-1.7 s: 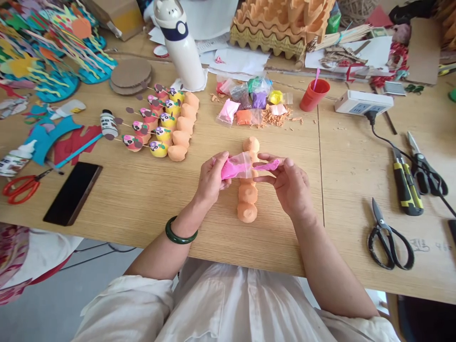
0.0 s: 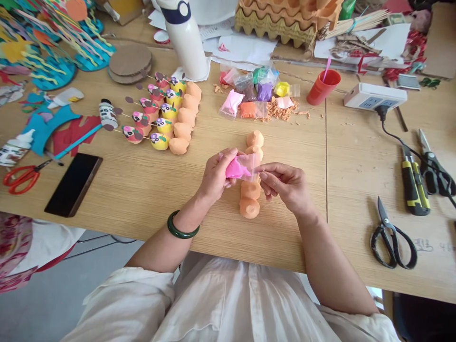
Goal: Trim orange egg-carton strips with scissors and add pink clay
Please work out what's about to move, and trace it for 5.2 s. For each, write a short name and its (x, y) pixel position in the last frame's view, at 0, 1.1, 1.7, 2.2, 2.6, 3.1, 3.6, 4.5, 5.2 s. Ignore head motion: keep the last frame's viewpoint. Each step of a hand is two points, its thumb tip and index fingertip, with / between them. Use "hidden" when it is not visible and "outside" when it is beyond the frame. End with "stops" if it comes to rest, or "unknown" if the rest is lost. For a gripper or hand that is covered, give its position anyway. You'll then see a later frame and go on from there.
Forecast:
small plastic bag of bright pink clay: (242, 168) (242, 167) (239, 162) (237, 161) (237, 160) (236, 158) (237, 158) (242, 161) (245, 181)
small piece of pink clay: hidden (266, 193) (268, 167) (274, 161) (277, 158) (276, 157) (274, 157) hidden (276, 177)
left hand: (239, 147)/(243, 161) (235, 146)/(243, 161) (229, 143)/(234, 156) (230, 142)/(233, 155) (229, 143)/(232, 154) (229, 142)/(232, 155) (225, 140)/(233, 154) (243, 152)/(241, 158) (258, 164)/(251, 175)
right hand: (259, 174)/(254, 173) (256, 178)/(247, 179) (271, 162)/(263, 157) (270, 161)/(266, 164) (268, 162)/(269, 163) (279, 153)/(267, 154) (276, 155)/(270, 154) (266, 162)/(259, 160) (257, 174)/(261, 184)

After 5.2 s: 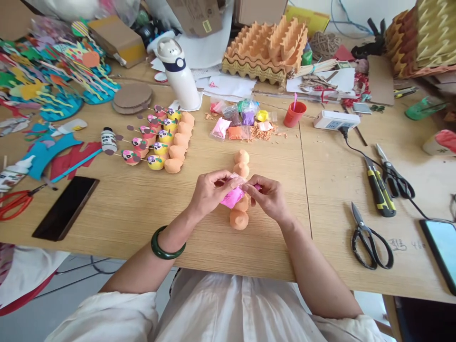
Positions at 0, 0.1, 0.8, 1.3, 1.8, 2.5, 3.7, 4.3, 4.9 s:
small plastic bag of bright pink clay: (232, 194) (232, 196) (229, 143) (244, 111) stops
small piece of pink clay: (257, 188) (258, 190) (273, 172) (269, 164) (265, 168) (250, 178) (245, 181) stops
left hand: (242, 178)/(238, 188) (240, 177)/(237, 189) (233, 123)/(231, 134) (246, 93)/(243, 96) (254, 141)/(260, 142) (247, 176)/(247, 180) (247, 183)/(249, 179) (246, 183)/(247, 174) (245, 183)/(244, 173)
right hand: (241, 186)/(246, 195) (241, 188)/(246, 196) (270, 172)/(268, 166) (269, 164)/(266, 165) (268, 165)/(262, 164) (247, 182)/(247, 175) (252, 173)/(248, 189) (246, 178)/(246, 182) (246, 180)/(247, 180)

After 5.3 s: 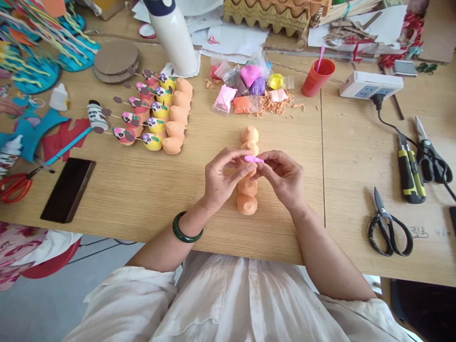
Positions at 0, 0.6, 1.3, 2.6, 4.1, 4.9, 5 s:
small piece of pink clay: (254, 160) (252, 162) (251, 163) (251, 163) hidden (271, 153) (266, 151)
left hand: (256, 166)/(253, 153) (259, 170)/(256, 150) (256, 167)/(255, 158) (255, 165)/(257, 160) (237, 190)/(237, 183) (240, 164)/(241, 158) (239, 155)/(243, 153)
right hand: (255, 165)/(257, 162) (257, 162)/(257, 166) (253, 168)/(258, 163) (253, 169)/(257, 160) (268, 149)/(269, 151) (270, 147)/(271, 149) (269, 146)/(267, 152)

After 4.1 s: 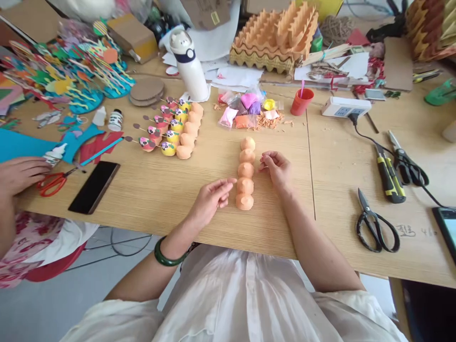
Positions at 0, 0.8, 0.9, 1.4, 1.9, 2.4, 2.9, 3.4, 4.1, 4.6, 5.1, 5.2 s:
small piece of pink clay: hidden (265, 156) (260, 153) (254, 164) (246, 177) (244, 181) (242, 185) (240, 189) (243, 195) stops
leftover lump of pink clay: hidden (220, 168) (220, 163) (224, 168) (223, 179) (224, 192) (226, 194) (225, 197) stops
left hand: (236, 184)/(236, 180) (239, 163)/(240, 160) (238, 155)/(241, 155) (248, 162)/(249, 165) (243, 174)/(246, 174) (244, 186)/(240, 194) (242, 186)/(248, 181) (243, 194)/(246, 180) (249, 198)/(242, 201) (244, 195)/(245, 194) (242, 193)/(245, 187) (244, 195)/(243, 183)
right hand: (262, 152)/(264, 156) (263, 151)/(265, 153) (262, 148)/(261, 154) (250, 161)/(247, 157) (249, 174)/(248, 187) (249, 180)/(245, 201) (247, 185)/(246, 182) (240, 183)/(241, 196) (238, 197)/(240, 196) (245, 192)/(245, 192) stops

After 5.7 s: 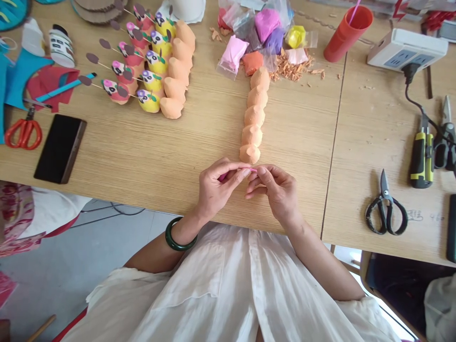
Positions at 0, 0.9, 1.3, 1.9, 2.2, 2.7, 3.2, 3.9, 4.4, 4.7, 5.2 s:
orange egg-carton strip: (255, 117) (255, 117) (255, 117) (255, 117) (262, 103) (269, 102) (274, 103) (272, 102) (271, 101) (271, 103) (279, 104)
small piece of pink clay: (253, 170) (249, 169) (252, 171) (257, 161) (267, 143) (284, 141) (278, 144) (275, 145) (276, 144) (273, 143) (272, 144)
leftover lump of pink clay: (223, 177) (228, 178) (227, 179) hidden hidden hidden hidden (251, 149) (250, 147) hidden hidden
left hand: (250, 169)/(252, 167) (250, 172)/(252, 164) (251, 173)/(254, 168) (243, 157)/(241, 145) (256, 141)/(253, 124) (271, 133)/(256, 106) (270, 140)/(260, 112) (274, 145)/(259, 110) (272, 140)/(258, 111) (270, 136)/(258, 112) (268, 136)/(262, 114)
right hand: (257, 166)/(252, 173) (254, 169)/(253, 177) (254, 170)/(251, 178) (260, 160)/(262, 163) (270, 143)/(269, 146) (286, 141)/(285, 141) (283, 146)/(282, 143) (279, 149)/(278, 144) (276, 151)/(276, 144) (275, 151)/(279, 142) (276, 147)/(278, 142)

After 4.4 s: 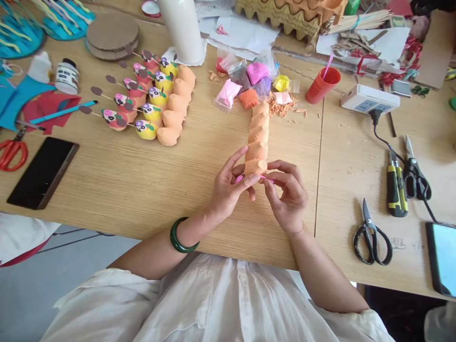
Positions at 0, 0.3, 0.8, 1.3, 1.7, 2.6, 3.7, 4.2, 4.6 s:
orange egg-carton strip: (259, 141) (258, 142) (265, 144) (266, 147) (272, 143) (291, 143) (297, 142) (276, 145) (274, 145)
left hand: (260, 175)/(247, 145) (258, 171)/(248, 145) (256, 171)/(251, 148) (258, 174)/(249, 149) (255, 171)/(251, 151) (261, 174)/(262, 155) (258, 176)/(259, 150) (261, 181)/(261, 159) (261, 179)/(262, 162)
right hand: (264, 183)/(264, 178) (263, 184)/(266, 177) (264, 180)/(265, 176) (262, 180)/(263, 176) (276, 166)/(262, 181) (269, 176)/(268, 192) (265, 178)/(264, 191) (268, 173)/(260, 184) (271, 174)/(268, 187)

